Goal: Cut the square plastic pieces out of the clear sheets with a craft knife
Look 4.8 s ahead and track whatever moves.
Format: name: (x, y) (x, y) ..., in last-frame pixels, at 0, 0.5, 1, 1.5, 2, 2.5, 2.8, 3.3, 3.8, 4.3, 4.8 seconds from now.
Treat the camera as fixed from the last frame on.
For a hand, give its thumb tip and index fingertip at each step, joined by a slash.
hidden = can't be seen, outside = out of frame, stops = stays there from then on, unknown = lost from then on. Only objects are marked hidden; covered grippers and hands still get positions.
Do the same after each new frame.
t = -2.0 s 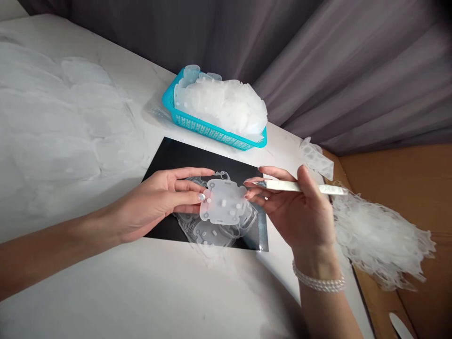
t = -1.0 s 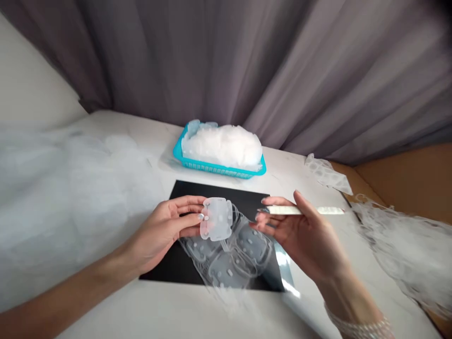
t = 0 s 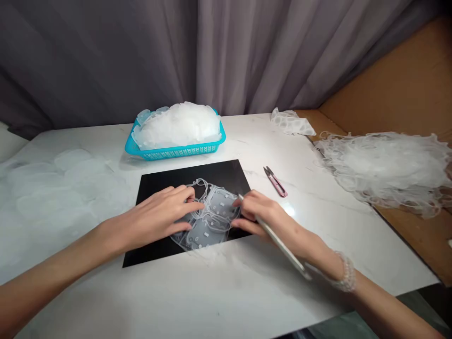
white craft knife: (275, 238) (283, 186) (309, 187) (267, 239) (263, 232) (250, 240) (254, 257) (244, 268) (264, 224) (306, 177) (265, 183)
clear plastic sheet frame: (207, 217) (203, 209) (208, 206) (202, 206) (198, 207) (197, 207) (198, 207) (199, 207) (200, 206) (193, 209) (192, 201)
square translucent plastic piece: (222, 202) (222, 205) (223, 206) (221, 206) (221, 206) (221, 206) (221, 206) (221, 206) (221, 203) (255, 179) (214, 222)
left hand: (191, 218)/(205, 208) (209, 162)/(220, 150) (201, 220)/(214, 211) (192, 235)/(215, 225) (199, 238)/(212, 223) (201, 239)/(212, 223) (201, 238)/(213, 223) (202, 242)/(211, 224) (203, 241)/(214, 221) (200, 231)/(218, 215) (216, 215)/(223, 220)
right hand: (234, 214)/(247, 224) (251, 178)/(266, 184) (287, 157)/(279, 153) (229, 223)/(223, 222) (224, 222)/(217, 225) (217, 223)/(211, 224) (222, 229)/(216, 233) (220, 232)/(211, 224) (236, 203)/(224, 199) (275, 172)/(266, 169) (245, 193)/(236, 205)

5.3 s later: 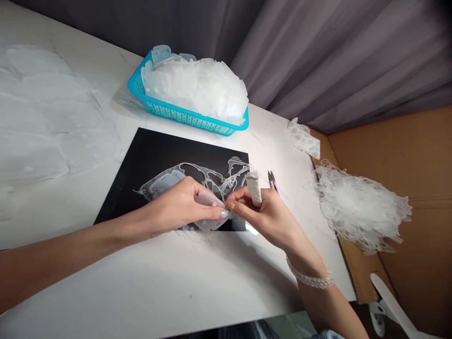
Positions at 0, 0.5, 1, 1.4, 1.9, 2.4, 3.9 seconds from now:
white craft knife: (254, 188) (261, 172) (311, 197) (306, 194) (293, 182) (287, 182) (288, 185)
square translucent plastic piece: (212, 209) (212, 201) (216, 202) (216, 202) (226, 192) (229, 194) (170, 12)
left hand: (227, 211)/(212, 226) (231, 204)/(234, 207) (233, 195)/(239, 190) (229, 191)/(234, 186) (224, 178)/(233, 179) (224, 174)/(237, 184) (162, 29)/(179, 7)
right hand: (230, 202)/(228, 210) (257, 174)/(253, 174) (239, 199)/(238, 202) (238, 195)/(240, 199) (246, 190)/(248, 199) (243, 189)/(245, 196) (258, 176)/(248, 177)

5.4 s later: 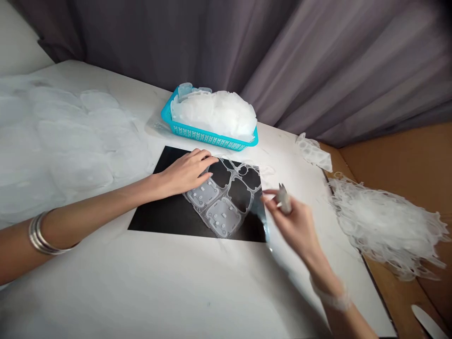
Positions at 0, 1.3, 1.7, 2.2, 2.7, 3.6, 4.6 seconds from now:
white craft knife: (284, 199) (306, 236) (290, 228) (280, 232) (270, 245) (369, 219) (305, 254)
clear plastic sheet frame: (225, 193) (235, 193) (233, 191) (231, 191) (230, 192) (243, 201) (239, 207)
square translucent plastic piece: (223, 218) (253, 200) (253, 200) (253, 200) (253, 200) (315, 198) (234, 210)
square translucent plastic piece: (203, 194) hidden hidden hidden hidden (236, 221) (236, 221)
left hand: (212, 171)/(219, 162) (238, 231)/(247, 215) (240, 231)/(247, 214) (238, 231)/(246, 213) (237, 230)/(244, 213) (233, 230)/(246, 212) (249, 219)/(251, 227)
right hand: (265, 198)/(262, 197) (280, 209)/(265, 212) (255, 212)/(249, 212) (252, 212)/(247, 216) (251, 217)/(242, 211) (337, 196)/(327, 201) (251, 210)/(278, 220)

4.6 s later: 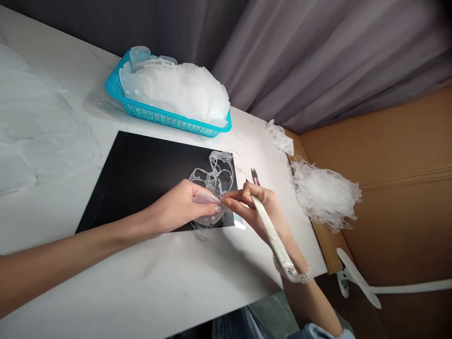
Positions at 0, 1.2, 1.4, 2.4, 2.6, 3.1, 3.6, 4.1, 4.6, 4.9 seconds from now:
white craft knife: (272, 234) (284, 214) (284, 214) (278, 240) (268, 241) (290, 225) (291, 225) (296, 206) (288, 200) (280, 202)
clear plastic sheet frame: (213, 184) (213, 184) (213, 184) (213, 184) (213, 184) (213, 184) (213, 184) (213, 184) (213, 184) (216, 196)
square translucent plastic piece: (207, 201) (211, 195) (213, 194) (230, 178) (215, 182) (215, 182) (211, 179) (155, 80) hidden hidden
left hand: (222, 208)/(224, 215) (212, 174)/(223, 178) (209, 172)/(221, 181) (206, 161)/(217, 178) (208, 172)/(218, 173) (204, 170)/(218, 174) (201, 166)/(213, 169) (156, 84)/(162, 76) (163, 96)/(171, 63) (218, 179)/(222, 172)
right hand: (224, 199)/(249, 205) (232, 186)/(257, 197) (234, 186)/(258, 197) (243, 192)/(265, 217) (234, 199)/(257, 222) (256, 184)/(259, 198) (256, 184)/(257, 197) (275, 177)/(257, 178) (271, 173)/(252, 172) (259, 179)/(243, 179)

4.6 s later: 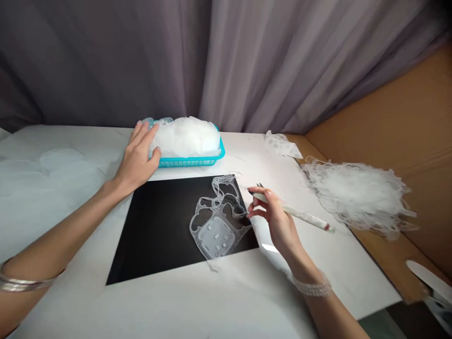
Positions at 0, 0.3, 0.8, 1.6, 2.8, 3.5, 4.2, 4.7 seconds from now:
white craft knife: (293, 212) (287, 216) (275, 226) (252, 245) (237, 263) (242, 269) (232, 297) (237, 283)
clear plastic sheet frame: (219, 221) (219, 222) (213, 217) (199, 212) (199, 211) (198, 212) (200, 210) (200, 208)
square translucent plastic piece: (215, 236) (214, 238) (211, 232) (199, 226) stops
left hand: (163, 150)/(165, 127) (222, 205)/(226, 196) (209, 197)/(205, 202) (180, 209)/(183, 188) (203, 277)/(198, 246) (200, 272)/(200, 244) stops
right hand: (267, 189)/(251, 191) (259, 196)/(246, 199) unknown

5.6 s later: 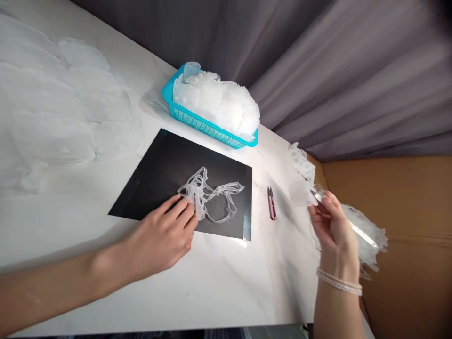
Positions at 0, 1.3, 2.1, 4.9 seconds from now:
white craft knife: (347, 221) (282, 211) (281, 202) hidden
clear plastic sheet frame: (208, 196) (207, 188) (207, 188) (420, 268)
square translucent plastic piece: (302, 191) (211, 207) (208, 199) hidden
left hand: (193, 228)/(201, 212) (201, 194)/(205, 191) (193, 192)/(201, 174) unknown
right hand: (320, 194)/(324, 192) (253, 211)/(243, 212) (264, 216)/(267, 212) outside/(436, 246)

